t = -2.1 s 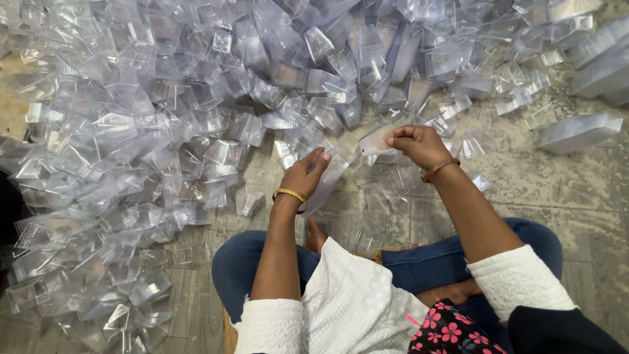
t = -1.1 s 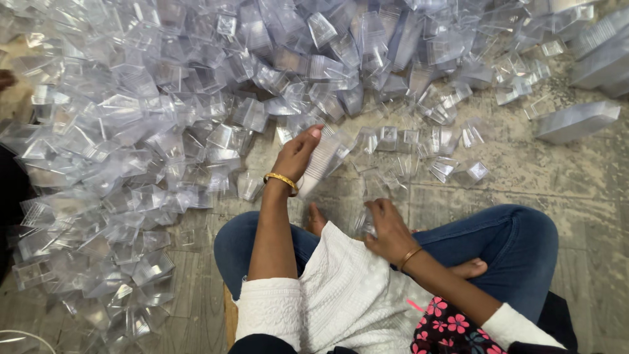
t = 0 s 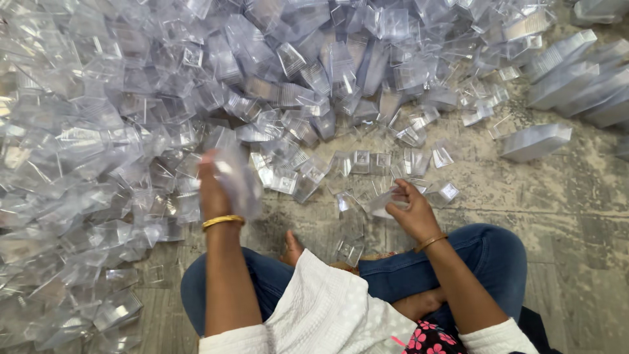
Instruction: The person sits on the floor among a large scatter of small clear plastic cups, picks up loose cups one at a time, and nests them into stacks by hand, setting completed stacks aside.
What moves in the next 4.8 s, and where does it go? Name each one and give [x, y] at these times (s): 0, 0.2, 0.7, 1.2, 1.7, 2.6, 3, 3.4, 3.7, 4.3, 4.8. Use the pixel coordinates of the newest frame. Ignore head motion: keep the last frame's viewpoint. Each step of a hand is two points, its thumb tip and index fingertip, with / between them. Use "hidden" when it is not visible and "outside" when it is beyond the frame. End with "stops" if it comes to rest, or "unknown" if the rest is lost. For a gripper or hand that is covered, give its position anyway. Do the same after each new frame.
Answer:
tall stack of clear plastic cups: [239, 182] [302, 204] [321, 206] [315, 198] [317, 195] [298, 170] [308, 182] [399, 171] [512, 165] [559, 119] [559, 119]
left hand: [208, 161]/[223, 152] [303, 178]/[302, 169] [319, 172]/[331, 168] [306, 162]/[320, 160] [301, 157]/[318, 151] [267, 152]/[275, 134] [279, 152]/[304, 143] [283, 160]/[296, 154] [264, 161]/[279, 158] [277, 168]/[285, 165] [330, 185]/[330, 170]
right hand: [388, 204]/[397, 179] [384, 189]/[391, 166] [361, 191]/[358, 181] [379, 193]/[372, 184] [358, 177]/[350, 160] [315, 216]/[320, 181] [311, 233]/[306, 167] [398, 198]/[412, 169] [543, 165]/[519, 153] [458, 128]/[471, 116] [362, 183]/[357, 175]

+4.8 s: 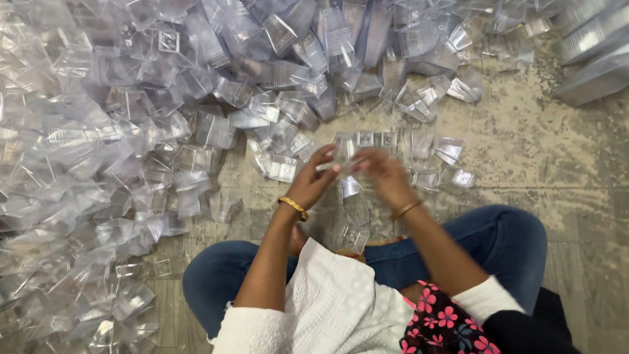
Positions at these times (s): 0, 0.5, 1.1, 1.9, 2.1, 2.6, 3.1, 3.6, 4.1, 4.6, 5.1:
stack of clear plastic cups: [339, 165] [313, 160] [317, 165] [297, 154] [295, 155] [298, 157] [292, 158] [311, 158] [254, 152] [270, 153] [283, 156]
clear plastic cup: hidden hidden hidden hidden hidden [352, 151] [352, 151] [366, 146] hidden hidden hidden
left hand: [334, 168]/[334, 151] [319, 149]/[315, 145] [314, 143]/[318, 138] [304, 144]/[288, 147] [302, 141]/[288, 144] [295, 137]/[293, 147] [297, 137]/[285, 143] [316, 147]/[303, 151] [229, 134]/[244, 132] [245, 127]/[254, 130] [266, 128]/[274, 135]
right hand: [368, 163]/[363, 155] [428, 132]/[428, 122] [359, 154]/[359, 147] [354, 141]/[355, 135] [349, 148]/[346, 142] [371, 126]/[370, 122] [371, 161]/[369, 158] [374, 136]/[372, 135] [288, 177]/[275, 163] [333, 178]/[325, 162] [313, 122]/[315, 113]

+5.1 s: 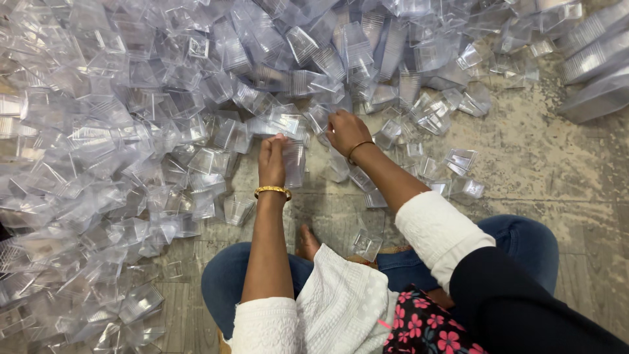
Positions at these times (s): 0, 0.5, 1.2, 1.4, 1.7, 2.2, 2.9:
stack of clear plastic cups: [293, 163] [310, 169] [317, 184] [332, 187] [323, 179] [333, 193] [312, 171]
clear plastic cup: [319, 120] [351, 147] hidden hidden hidden hidden hidden
left hand: [278, 135]/[285, 143] [304, 143]/[307, 145] [320, 150]/[322, 155] [335, 159]/[335, 151] [321, 150]/[325, 150] [338, 158]/[341, 154] [300, 141]/[300, 140]
right hand: [324, 131]/[326, 123] [353, 157]/[354, 139] [389, 152]/[393, 143] [365, 154]/[367, 158] [348, 175]/[343, 177] [358, 158]/[353, 160] [328, 143]/[333, 142]

